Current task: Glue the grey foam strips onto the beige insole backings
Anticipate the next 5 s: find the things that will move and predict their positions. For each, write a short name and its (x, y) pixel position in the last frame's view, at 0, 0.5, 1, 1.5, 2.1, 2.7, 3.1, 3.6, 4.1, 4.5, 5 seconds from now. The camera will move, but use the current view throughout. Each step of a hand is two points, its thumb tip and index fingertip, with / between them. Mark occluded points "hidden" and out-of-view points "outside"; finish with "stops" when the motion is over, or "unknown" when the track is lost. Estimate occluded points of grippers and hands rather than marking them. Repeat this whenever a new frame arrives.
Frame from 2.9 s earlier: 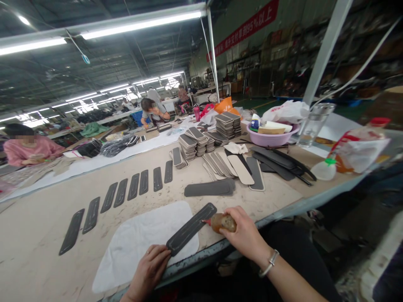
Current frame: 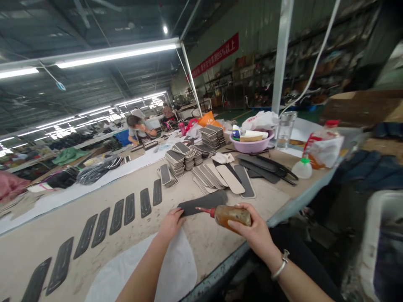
amber glue bottle with red nozzle: (230, 216) (242, 211) (214, 247) (194, 283) (226, 242) (201, 283) (227, 242) (191, 285) (210, 267) (226, 229) (231, 230)
dark grey foam strip: (201, 204) (200, 214) (190, 263) (190, 260) (189, 263) (190, 260) (188, 262) (187, 260) stops
left hand: (184, 217)/(184, 212) (179, 218)/(180, 218) (169, 300)/(176, 288) outside/(170, 298) outside/(170, 299) outside/(171, 299) outside/(170, 299) outside/(171, 301) outside/(170, 298) (166, 301)/(169, 298) (166, 301)/(170, 298)
right hand: (231, 221)/(237, 208) (242, 214)/(248, 204) (216, 254)/(217, 237) (200, 291)/(193, 276) (228, 247)/(227, 234) (208, 293)/(201, 276) (229, 247)/(229, 233) (198, 295)/(192, 278) (215, 274)/(210, 258) (226, 234)/(228, 220) (232, 234)/(233, 221)

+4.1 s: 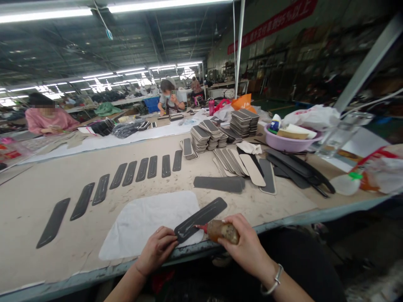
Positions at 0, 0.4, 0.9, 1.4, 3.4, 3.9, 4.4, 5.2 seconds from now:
amber glue bottle with red nozzle: (222, 232) (242, 209) (247, 212) (227, 227) hidden hidden (232, 204) (271, 200)
dark grey foam strip: (200, 219) (201, 217) (202, 218) (203, 217) outside outside (24, 226) (24, 226)
left hand: (175, 242)/(180, 240) (176, 240)/(179, 240) (176, 241)/(180, 240) (176, 241)/(180, 240) outside unknown
right hand: (224, 238)/(224, 225) (241, 213)/(246, 203) (247, 215)/(251, 205) (230, 234)/(230, 221) unknown

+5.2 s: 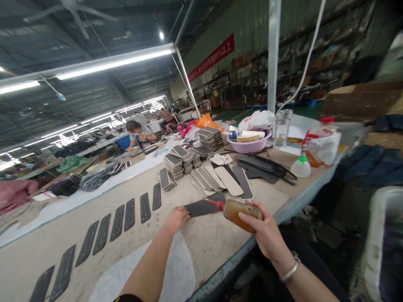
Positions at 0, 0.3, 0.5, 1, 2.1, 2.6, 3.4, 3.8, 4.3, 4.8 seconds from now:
amber glue bottle with red nozzle: (241, 214) (244, 213) (243, 215) (242, 215) (238, 218) (218, 244) (196, 266) (192, 272) (217, 234) (215, 241)
dark grey foam strip: (204, 206) (204, 206) (204, 206) (205, 205) (195, 231) (189, 262) (192, 244) stops
left hand: (189, 215)/(190, 215) (187, 215)/(190, 216) (186, 214)/(189, 216) (188, 214)/(189, 216) (178, 254)/(178, 256) (163, 297)/(173, 288) (171, 289)/(179, 282) stops
right hand: (243, 213)/(249, 204) (245, 212)/(251, 204) (245, 213)/(250, 204) (243, 213)/(248, 204) (239, 217)/(244, 207) (219, 247)/(223, 229) (200, 275)/(196, 258) (199, 280)/(192, 265) (222, 241)/(218, 228) (217, 248)/(215, 233)

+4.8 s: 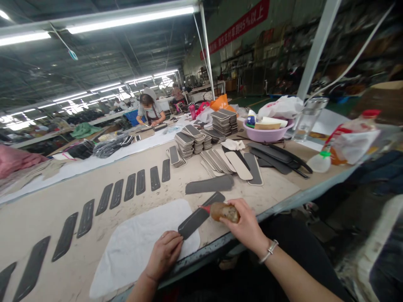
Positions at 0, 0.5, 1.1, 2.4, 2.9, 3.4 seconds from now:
amber glue bottle with red nozzle: (224, 212) (203, 231) (228, 218) (237, 199) (243, 205) (232, 210)
right hand: (224, 218)/(225, 206) (208, 239)/(204, 226) (230, 224)/(229, 212) (240, 203)/(241, 193) (246, 210)/(247, 199) (236, 216)/(234, 205)

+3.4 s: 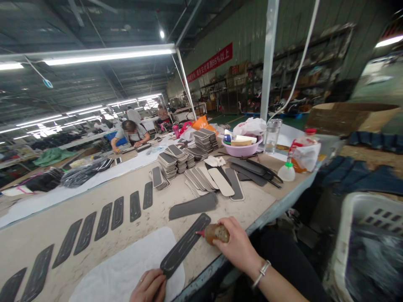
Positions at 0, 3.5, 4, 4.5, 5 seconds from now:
amber glue bottle with red nozzle: (215, 233) (217, 226) (218, 227) (224, 218) (231, 217)
dark grey foam strip: (185, 245) outside outside (84, 270) (84, 270)
left hand: (163, 282)/(168, 278) outside outside (101, 260)/(104, 254) (181, 214)/(182, 214)
right hand: (220, 240)/(217, 227) (215, 223)/(220, 214) (215, 225)/(219, 215) (224, 218)/(231, 208) (232, 217)/(238, 208)

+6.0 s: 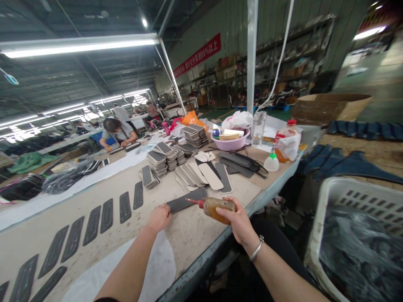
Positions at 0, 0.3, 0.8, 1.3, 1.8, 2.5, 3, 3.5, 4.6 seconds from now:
amber glue bottle with red nozzle: (219, 209) (218, 208) (197, 236) (183, 254) (190, 246) (202, 237) (196, 243) (199, 240) (216, 223)
dark grey foam strip: (186, 200) (182, 205) (175, 243) stops
left hand: (168, 213)/(169, 215) (165, 224)/(166, 225) (152, 278)/(157, 269) (154, 283)/(161, 274) (154, 284)/(160, 275) stops
right hand: (218, 209)/(225, 200) (219, 207)/(225, 199) (197, 242)/(200, 226) (186, 262)/(183, 247) (195, 253)/(190, 240) (205, 244)/(203, 230) (200, 249)/(197, 236) (201, 246)/(201, 231) (215, 227)/(217, 214)

